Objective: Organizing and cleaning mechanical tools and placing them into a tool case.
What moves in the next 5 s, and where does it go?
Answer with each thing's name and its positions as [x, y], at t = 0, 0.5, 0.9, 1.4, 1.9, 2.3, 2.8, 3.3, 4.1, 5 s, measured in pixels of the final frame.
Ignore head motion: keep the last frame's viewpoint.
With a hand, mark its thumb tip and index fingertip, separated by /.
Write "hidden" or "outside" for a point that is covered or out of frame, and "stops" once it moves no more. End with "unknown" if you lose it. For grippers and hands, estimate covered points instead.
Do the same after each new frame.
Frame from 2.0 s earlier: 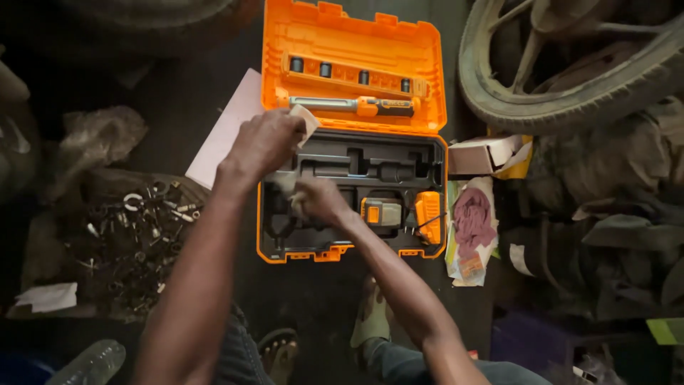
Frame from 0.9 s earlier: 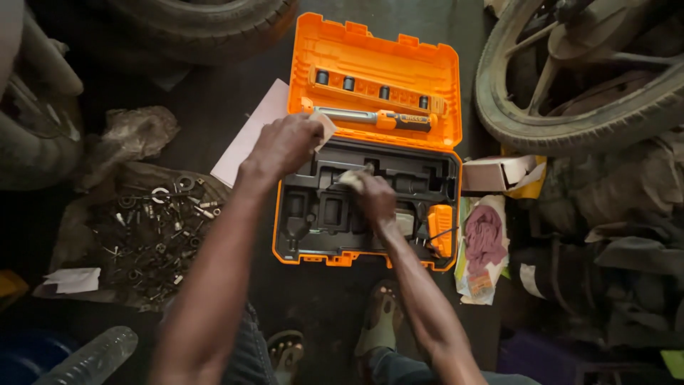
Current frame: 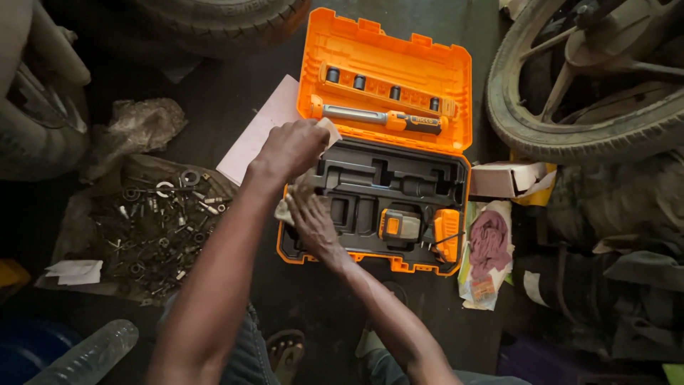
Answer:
beige cleaning rag: [294, 201] [305, 201] [286, 222] [293, 195] [303, 217] [292, 200] [288, 242] [286, 242] [283, 235] [323, 149]
small clear flat bottle: [328, 134] [331, 135] [326, 136] [326, 136] [324, 132] [326, 139] [379, 366] [512, 318] [248, 151] [246, 144]
left hand: [315, 144]/[322, 143] [316, 149]/[322, 145] [312, 153]/[317, 146] [311, 148]/[315, 147] [314, 145]/[317, 143] [313, 151]/[317, 145] [411, 367]/[408, 344] outside [249, 149]/[252, 141] [280, 157]/[279, 143]
right hand: [297, 217]/[291, 193] [303, 210]/[307, 196] [292, 225]/[292, 207] [307, 199]/[298, 175] [300, 219]/[302, 205] [298, 200]/[288, 176] [292, 241]/[284, 231] [289, 245]/[284, 231] [292, 237]/[284, 225] [327, 147]/[341, 137]

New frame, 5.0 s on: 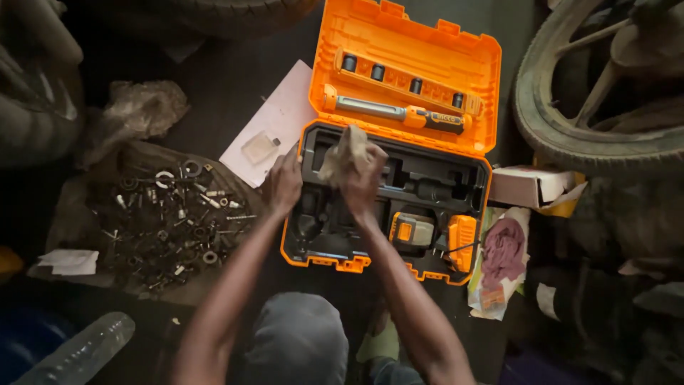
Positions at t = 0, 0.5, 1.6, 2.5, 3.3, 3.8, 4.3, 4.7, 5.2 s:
beige cleaning rag: [345, 157] [327, 153] [382, 188] [341, 164] [322, 153] [326, 160] [311, 154] [312, 165] [300, 190]
left hand: [299, 162]/[299, 146] [301, 167]/[298, 151] [341, 183]/[351, 161] [325, 168]/[323, 168] [348, 141]/[343, 133] [364, 144]/[329, 127] [353, 159]/[334, 143] [334, 205]/[328, 185] [342, 217]/[323, 194]
right hand: [350, 155]/[366, 146] [321, 165]/[325, 161] [402, 172]/[394, 168] [355, 195]/[364, 184] [363, 203]/[367, 193] [367, 197]/[369, 187] [360, 200]/[356, 175] [358, 195]/[355, 179] [354, 197]/[356, 180]

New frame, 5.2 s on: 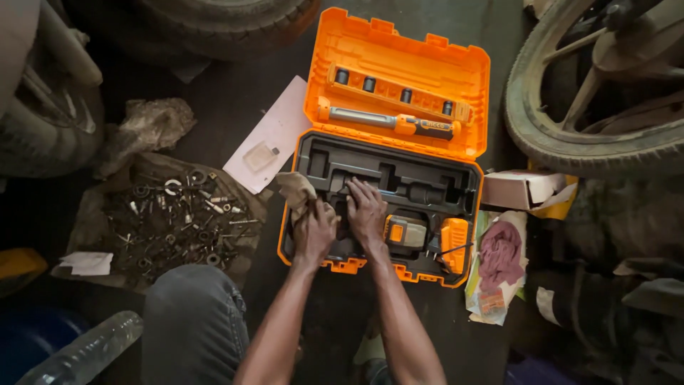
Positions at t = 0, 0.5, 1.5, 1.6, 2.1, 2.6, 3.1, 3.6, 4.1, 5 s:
beige cleaning rag: [296, 191] [297, 193] [337, 182] [336, 179] [326, 205] [350, 173] [362, 175] [416, 190] [432, 189] [430, 198]
left hand: [338, 217]/[318, 194] [331, 212]/[319, 201] [342, 197]/[340, 175] [343, 194]/[341, 174] [337, 218]/[325, 198] [331, 211]/[337, 189] [335, 202]/[338, 192] [393, 221]/[407, 200] [416, 220]/[419, 203] [418, 211]/[415, 209]
right hand: [349, 197]/[350, 181] [349, 199]/[351, 182] [355, 201]/[353, 190] [355, 200]/[353, 190] [343, 209]/[345, 202] [354, 185]/[358, 174] [359, 195]/[362, 173] [431, 189]/[434, 180] [469, 173]/[470, 174] [448, 188]/[450, 181]

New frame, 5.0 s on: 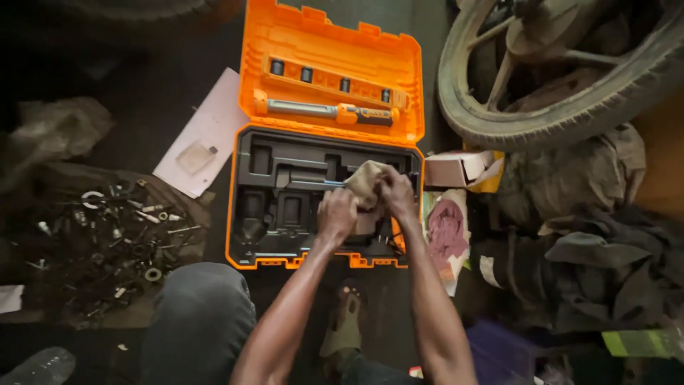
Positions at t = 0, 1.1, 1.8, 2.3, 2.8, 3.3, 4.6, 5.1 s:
beige cleaning rag: [366, 187] [325, 200] [323, 197] [328, 199] [312, 213] [263, 199] [238, 225] [236, 218]
left hand: [355, 201]/[352, 199] [272, 203]/[270, 198] [275, 198]/[268, 201] [275, 202]/[267, 200] [268, 207]/[273, 206] [249, 182]/[246, 185] [228, 204]/[223, 202] [226, 204]/[220, 201]
right hand: [382, 175]/[383, 168] [287, 223]/[286, 206] [286, 219]/[280, 202] [288, 232]/[286, 217] [286, 223]/[292, 221] [275, 197]/[278, 190] [243, 230]/[246, 215] [240, 221]/[239, 203]

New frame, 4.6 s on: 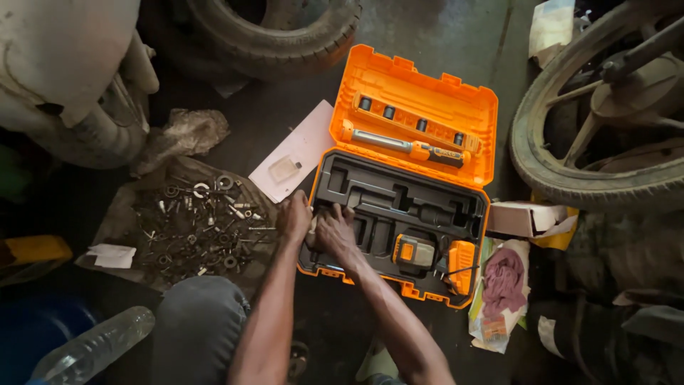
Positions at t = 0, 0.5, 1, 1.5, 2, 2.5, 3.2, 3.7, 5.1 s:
beige cleaning rag: [313, 227] [314, 219] [317, 220] [321, 232] [313, 219] [322, 237] [321, 231] [319, 233] [317, 243]
right hand: [317, 232]/[321, 219] [316, 223]/[319, 206] [319, 239]/[316, 230] [331, 234]/[333, 214] [317, 219]/[318, 204] [308, 258]/[310, 245] [317, 233]/[317, 216] [327, 235]/[325, 217] [322, 269]/[306, 239]

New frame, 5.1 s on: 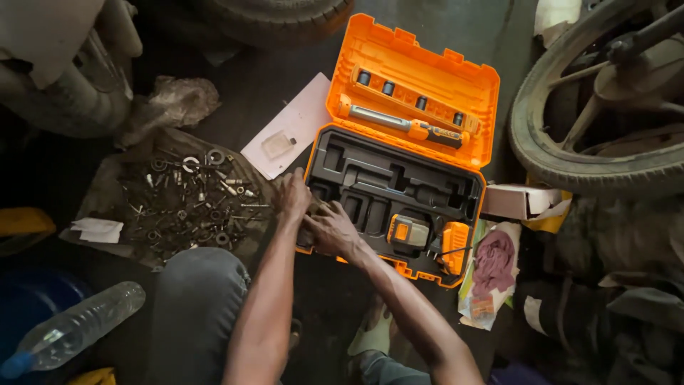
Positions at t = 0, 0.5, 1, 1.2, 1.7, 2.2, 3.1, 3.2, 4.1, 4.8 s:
beige cleaning rag: [311, 219] [320, 202] [309, 232] [305, 235] [322, 211] [377, 196] [325, 196] [324, 195] [338, 219] [329, 223]
right hand: [316, 245]/[300, 215] [330, 212]/[323, 190] [310, 252]/[298, 240] [317, 248]/[302, 236] [324, 212]/[321, 206] [383, 177]/[383, 180] [328, 219]/[323, 210] [329, 214]/[324, 203] [342, 211]/[340, 206] [312, 237]/[310, 223]

